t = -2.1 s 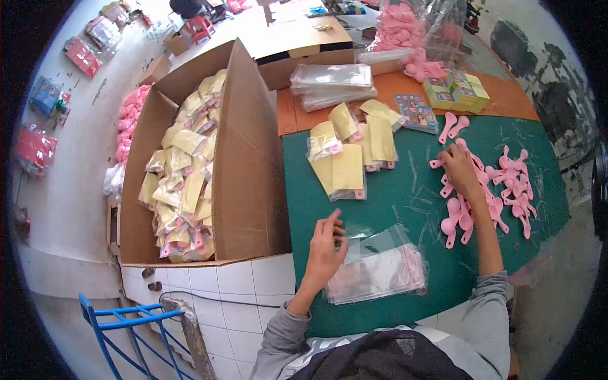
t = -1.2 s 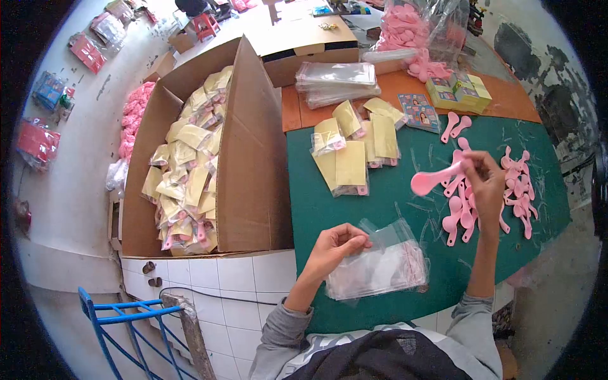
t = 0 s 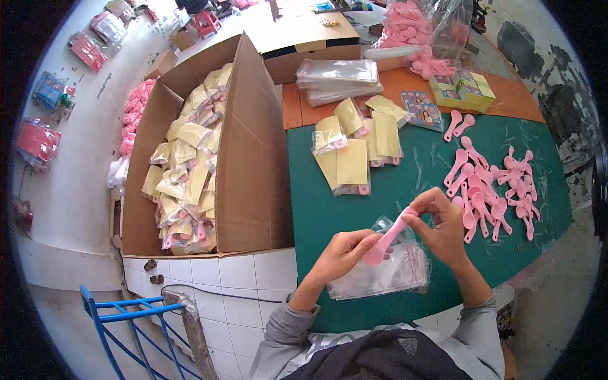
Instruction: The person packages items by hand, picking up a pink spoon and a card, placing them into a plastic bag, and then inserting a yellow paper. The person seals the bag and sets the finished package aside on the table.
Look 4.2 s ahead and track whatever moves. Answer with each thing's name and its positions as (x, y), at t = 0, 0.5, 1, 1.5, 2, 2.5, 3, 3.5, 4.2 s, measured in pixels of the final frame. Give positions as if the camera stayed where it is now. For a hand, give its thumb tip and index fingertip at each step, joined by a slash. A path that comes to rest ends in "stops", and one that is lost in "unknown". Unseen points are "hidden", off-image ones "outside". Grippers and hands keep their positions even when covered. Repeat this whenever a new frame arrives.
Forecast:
pink plastic spoon: (389, 237) (377, 248) (364, 258) (370, 254) (373, 255) (375, 256) (377, 258) (374, 250) (372, 258)
clear plastic bag: (378, 243) (370, 246) (375, 243) (378, 248) (392, 245) (394, 246) (382, 250) (366, 231) (365, 237)
picture card with yellow back: (422, 109) (420, 108) (407, 177) (415, 226) (415, 243) (404, 249) (377, 244) (363, 225) (364, 233)
left hand: (375, 238)/(384, 240) (352, 277)/(374, 269) (365, 232)/(379, 233) (374, 230)/(383, 237) (389, 236)/(395, 236) (395, 256)/(384, 201) (352, 264)/(339, 221) (345, 270)/(330, 242) (354, 272)/(343, 241)
right hand: (402, 219)/(413, 208) (427, 112)/(436, 113) (426, 159)/(423, 153) (435, 215)/(434, 206) (431, 235)/(432, 225) (404, 251)/(396, 243) (396, 244)/(394, 237) (371, 286)/(369, 272) (364, 297)/(367, 290)

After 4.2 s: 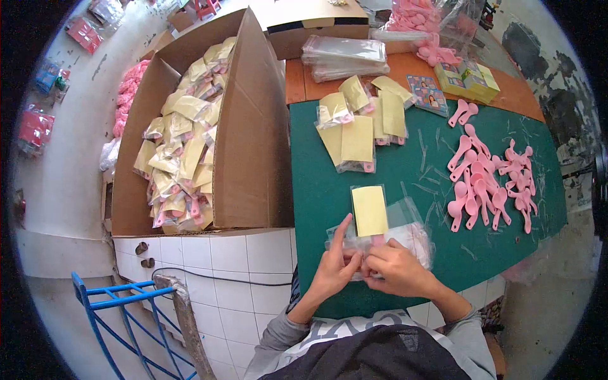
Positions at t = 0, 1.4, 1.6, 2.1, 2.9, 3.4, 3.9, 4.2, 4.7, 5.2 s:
pink plastic spoon: (377, 238) (379, 249) (381, 249) (380, 249) (369, 142) stops
clear plastic bag: (370, 217) (368, 225) (367, 225) (368, 224) (357, 121) stops
picture card with yellow back: (370, 211) (367, 220) (366, 221) (367, 221) (356, 118) stops
pink plastic spoon: hidden hidden (471, 196) (471, 196) (474, 195) (478, 189) (447, 214) (435, 221) (420, 232) (424, 237)
clear plastic bag: hidden hidden hidden hidden (384, 231) (387, 242) (393, 236) (390, 244) (394, 258) (407, 241)
left hand: (358, 253)/(347, 219) (357, 258)/(356, 252) (361, 256)/(357, 254) (356, 247)/(350, 242) (371, 201)/(367, 181) (393, 226)/(395, 220) (403, 230)/(399, 229) (405, 234)/(402, 232) (409, 237)/(412, 232) (396, 245)/(409, 235)
right hand: (369, 279)/(372, 272) (386, 254)/(391, 251) (386, 245)/(390, 246) (388, 241)/(390, 237) (464, 199)/(462, 183) (485, 191)/(488, 183) (480, 187)/(470, 181) (479, 195)/(464, 193) (459, 209)/(432, 196) (518, 126)/(505, 116)

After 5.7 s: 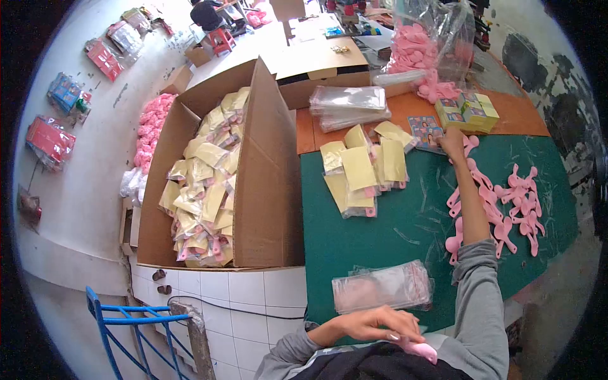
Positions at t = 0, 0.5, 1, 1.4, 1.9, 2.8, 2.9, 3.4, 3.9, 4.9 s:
pink plastic spoon: (416, 348) (378, 292) (364, 278) (365, 278) (379, 281) (376, 270) (382, 275) (380, 258) hidden hidden
clear plastic bag: (399, 340) (372, 293) (373, 275) (373, 273) (385, 271) (380, 262) (386, 267) (379, 239) (380, 239) (362, 255)
picture card with yellow back: (427, 132) (432, 137) (402, 247) (408, 250) (397, 264) (382, 256) (388, 263) (381, 232) (382, 232) (361, 248)
left hand: (396, 342)/(417, 343) (368, 284)/(388, 259) (375, 253)/(377, 233) (378, 254)/(384, 242) (385, 261)/(390, 237) (359, 275)/(350, 236) (364, 280)/(359, 241) (359, 287)/(351, 258) (350, 276)/(345, 254) (353, 284)/(366, 276)
right hand: (435, 134)/(444, 135) (455, 135)/(455, 129) (427, 235)/(426, 227) (430, 236)/(425, 230) (409, 253)/(409, 245) (403, 261)/(400, 250) (407, 264)/(407, 255) (372, 295)/(374, 280) (362, 282)/(364, 274) (479, 231)/(478, 222)

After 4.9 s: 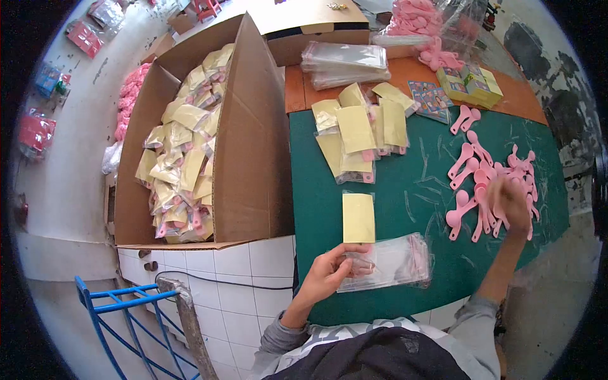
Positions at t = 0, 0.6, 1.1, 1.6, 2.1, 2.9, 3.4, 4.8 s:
pink plastic spoon: hidden (383, 252) (382, 263) (380, 260) (348, 150) stops
clear plastic bag: (359, 226) (370, 236) (367, 238) (366, 236) (335, 129) stops
picture card with yellow back: (358, 218) (367, 225) (366, 234) (365, 233) (334, 125) stops
pink plastic spoon: (465, 173) (465, 173) (465, 173) (465, 173) (465, 173) (492, 168) (501, 172) (419, 231)
clear plastic bag: hidden hidden hidden hidden (386, 258) (390, 256) (394, 250) (393, 245)
left hand: (351, 260)/(365, 250) (351, 275)/(359, 261) (364, 272)/(357, 266) (356, 261)/(349, 255) (370, 205)/(364, 168) (391, 246)/(388, 240) (397, 250)/(395, 231) (391, 241)/(389, 231)
right hand: (484, 208)/(484, 198) (391, 259)/(394, 252) (388, 262)/(390, 261) (387, 253)/(392, 249) (432, 207)/(429, 186) (488, 166)/(489, 160) (497, 176)/(496, 166) (442, 216)/(447, 207)

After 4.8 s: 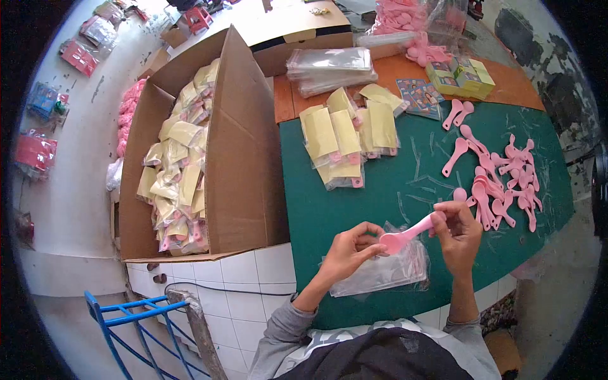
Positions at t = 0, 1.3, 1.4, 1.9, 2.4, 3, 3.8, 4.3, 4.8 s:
pink plastic spoon: (410, 233) (366, 236) (369, 236) (368, 253) (395, 239) (403, 220) (389, 235) (382, 244) (389, 254)
clear plastic bag: (382, 249) (372, 215) (371, 226) (372, 253) (401, 236) (389, 209) (371, 223) (379, 224) (378, 237)
picture card with yellow back: (419, 98) (410, 120) (398, 176) (396, 231) (402, 225) (386, 199) (372, 213) (380, 213) (377, 228)
left hand: (383, 245)/(381, 235) (348, 212)/(361, 214) (350, 210)/(364, 212) (369, 231)/(373, 215) (368, 239)/(365, 194) (361, 234)/(359, 211) (358, 262)/(353, 231) (355, 249)/(361, 231) (359, 271)/(371, 266)
right hand: (432, 216)/(437, 207) (432, 112)/(431, 111) (426, 166)/(428, 157) (413, 227)/(411, 214) (417, 217)/(426, 212) (405, 225)/(408, 209) (371, 275)/(372, 265) (396, 301)/(394, 293) (399, 272)/(405, 244)

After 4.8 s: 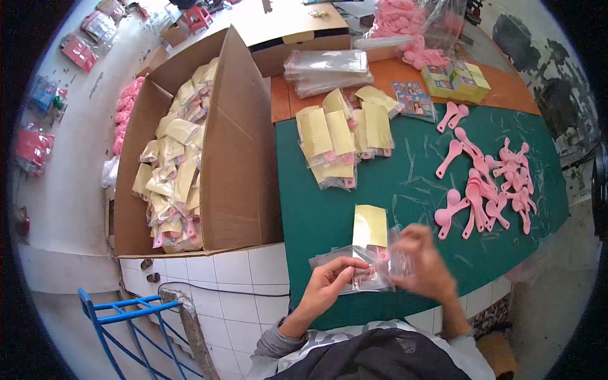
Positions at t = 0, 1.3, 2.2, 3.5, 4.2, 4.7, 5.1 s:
pink plastic spoon: (382, 253) (378, 262) (384, 198) hidden hidden hidden hidden
clear plastic bag: (371, 235) (360, 240) (366, 167) hidden hidden hidden hidden
picture card with yellow back: (371, 226) (359, 237) (365, 162) hidden hidden hidden hidden
bunch of yellow packets: (345, 136) (345, 136) (345, 136) (381, 51) (176, 142) stops
pile of pink spoons: (470, 186) (470, 186) (470, 186) (470, 186) (470, 186) (466, 190) (446, 180)
left hand: (352, 269)/(364, 265) (355, 275)/(351, 266) (347, 213)/(328, 174) (397, 39)/outside (139, 198)/(130, 172) (180, 310)/(173, 302) (211, 315)/(207, 300)
right hand: (392, 271)/(398, 243) (380, 258)/(382, 250) (381, 176)/(385, 174) (417, 24)/(385, 23) (260, 160)/(253, 137) (463, 217)/(489, 183) (519, 164)/(533, 158)

